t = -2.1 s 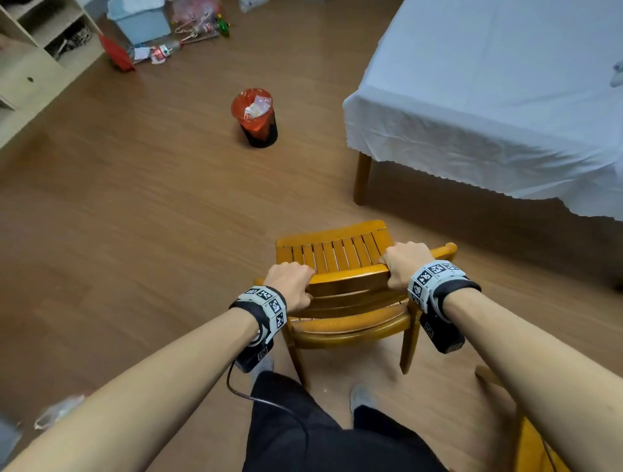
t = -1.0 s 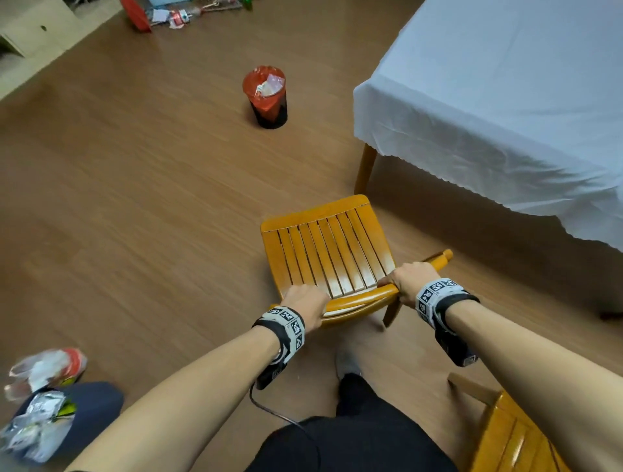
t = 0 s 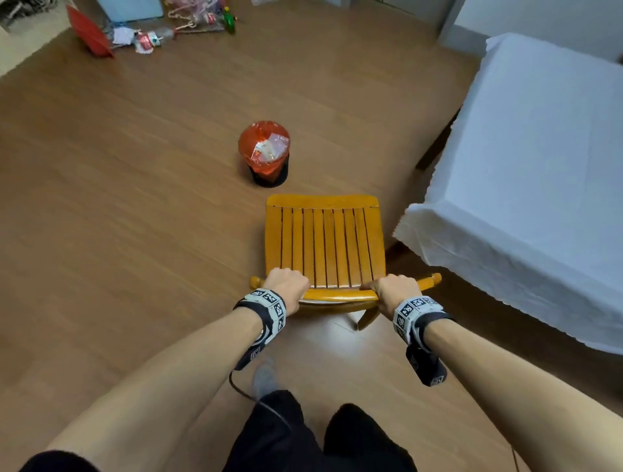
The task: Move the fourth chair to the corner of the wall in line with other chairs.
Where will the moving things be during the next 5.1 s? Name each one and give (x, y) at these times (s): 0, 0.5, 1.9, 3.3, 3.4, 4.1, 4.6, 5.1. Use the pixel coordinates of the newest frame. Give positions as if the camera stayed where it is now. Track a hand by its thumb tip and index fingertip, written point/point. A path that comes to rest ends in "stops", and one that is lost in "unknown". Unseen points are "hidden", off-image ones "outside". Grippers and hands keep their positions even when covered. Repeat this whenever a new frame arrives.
yellow slatted wooden chair: (326, 258) (333, 170) (438, 42) (565, 9) (570, 8) (607, 27) (605, 37) (608, 37)
left hand: (292, 294)/(296, 288) (291, 144)/(297, 145) outside outside outside outside outside outside
right hand: (374, 296)/(359, 285) (355, 165)/(350, 163) outside outside outside outside outside outside

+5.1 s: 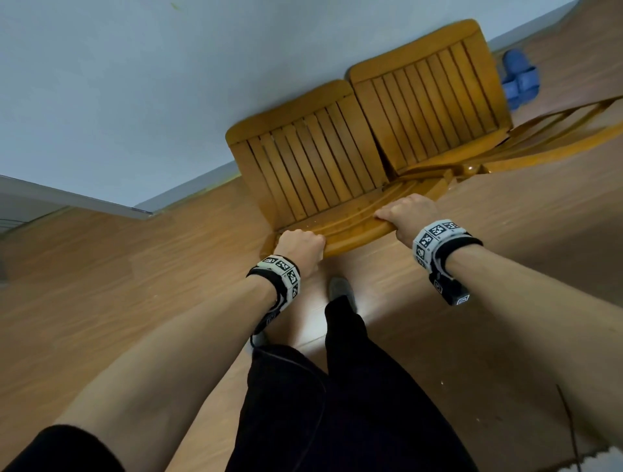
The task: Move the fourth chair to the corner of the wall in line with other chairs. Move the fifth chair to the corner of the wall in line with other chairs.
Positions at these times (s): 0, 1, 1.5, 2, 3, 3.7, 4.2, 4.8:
left hand: (315, 250)/(317, 245) (349, 289)/(357, 262) outside outside outside outside outside outside
right hand: (396, 223)/(377, 215) (410, 339)/(427, 303) outside outside outside outside outside outside

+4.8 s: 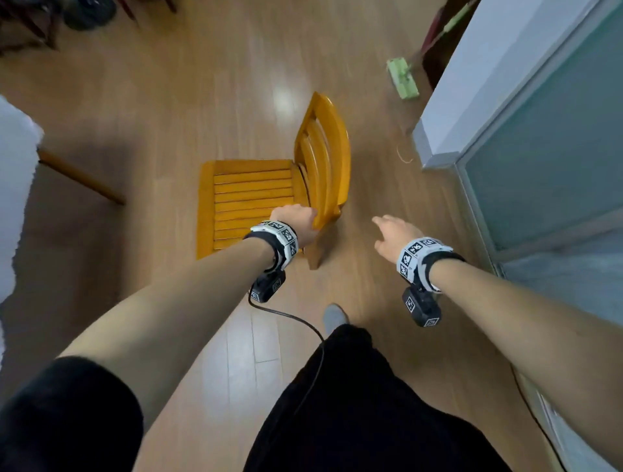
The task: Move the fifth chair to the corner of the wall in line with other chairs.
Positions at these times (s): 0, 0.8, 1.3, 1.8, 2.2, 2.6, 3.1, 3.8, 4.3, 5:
yellow slatted wooden chair: (277, 190) (277, 190) (269, 204) (251, 195) (226, 190) (202, 195) (194, 231) (201, 353) outside outside
left hand: (317, 226)/(311, 215) (357, 170)/(337, 170) (346, 186)/(336, 182) (309, 166)/(302, 167) (242, 149)/(243, 145) (167, 152)/(164, 152) (200, 168)/(199, 172) (227, 307)/(227, 306) outside outside
right hand: (381, 241)/(379, 224) (373, 131)/(355, 130) (347, 131)/(324, 133) (303, 107)/(298, 119) (238, 89)/(228, 108) (161, 95)/(149, 116) (150, 124)/(156, 132) (165, 264)/(171, 284) (59, 442)/(72, 459) outside

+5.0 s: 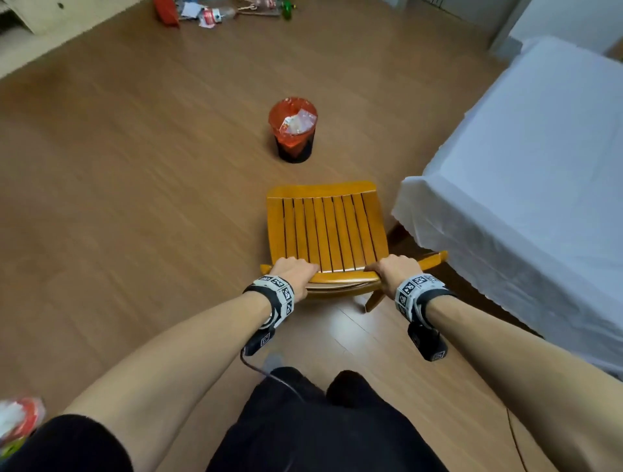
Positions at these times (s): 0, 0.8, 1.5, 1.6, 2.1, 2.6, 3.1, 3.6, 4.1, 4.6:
yellow slatted wooden chair: (328, 243) (345, 93) (410, 20) (423, 10) outside outside outside outside outside outside
left hand: (301, 284)/(311, 269) (294, 100)/(304, 100) (368, 23)/(378, 28) (382, 11)/(390, 18) outside outside outside outside outside outside
right hand: (376, 286)/(363, 269) (350, 123)/(347, 117) (404, 48)/(402, 47) (417, 38)/(414, 37) (471, 4)/(468, 3) outside outside outside outside outside

